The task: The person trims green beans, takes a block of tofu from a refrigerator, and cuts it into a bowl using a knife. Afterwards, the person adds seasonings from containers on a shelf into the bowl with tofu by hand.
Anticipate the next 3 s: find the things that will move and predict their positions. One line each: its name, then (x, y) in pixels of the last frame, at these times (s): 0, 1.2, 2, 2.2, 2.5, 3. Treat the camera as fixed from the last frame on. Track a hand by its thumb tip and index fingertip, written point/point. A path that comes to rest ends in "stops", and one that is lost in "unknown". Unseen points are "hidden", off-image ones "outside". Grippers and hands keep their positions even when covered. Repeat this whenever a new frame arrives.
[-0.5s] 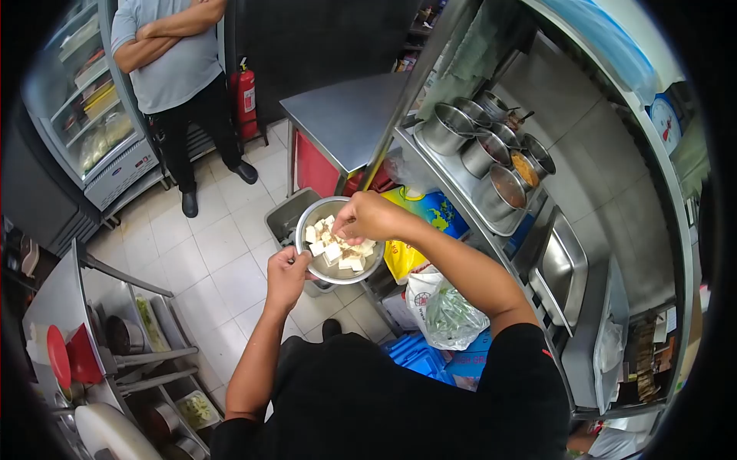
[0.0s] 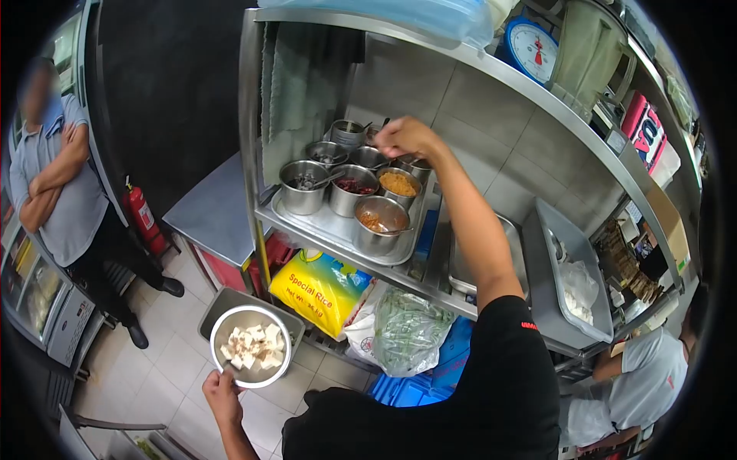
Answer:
steel bowl of tofu cubes: (251, 346) (224, 408) outside outside (206, 452) (201, 446)
left hand: (227, 367)/(233, 377) (217, 430)/(225, 438) outside outside outside outside
right hand: (380, 145)/(377, 146) (219, 406)/(214, 405) (210, 459)/(187, 451) (199, 437)/(201, 430) (202, 427)/(206, 426) (202, 424)/(207, 423)

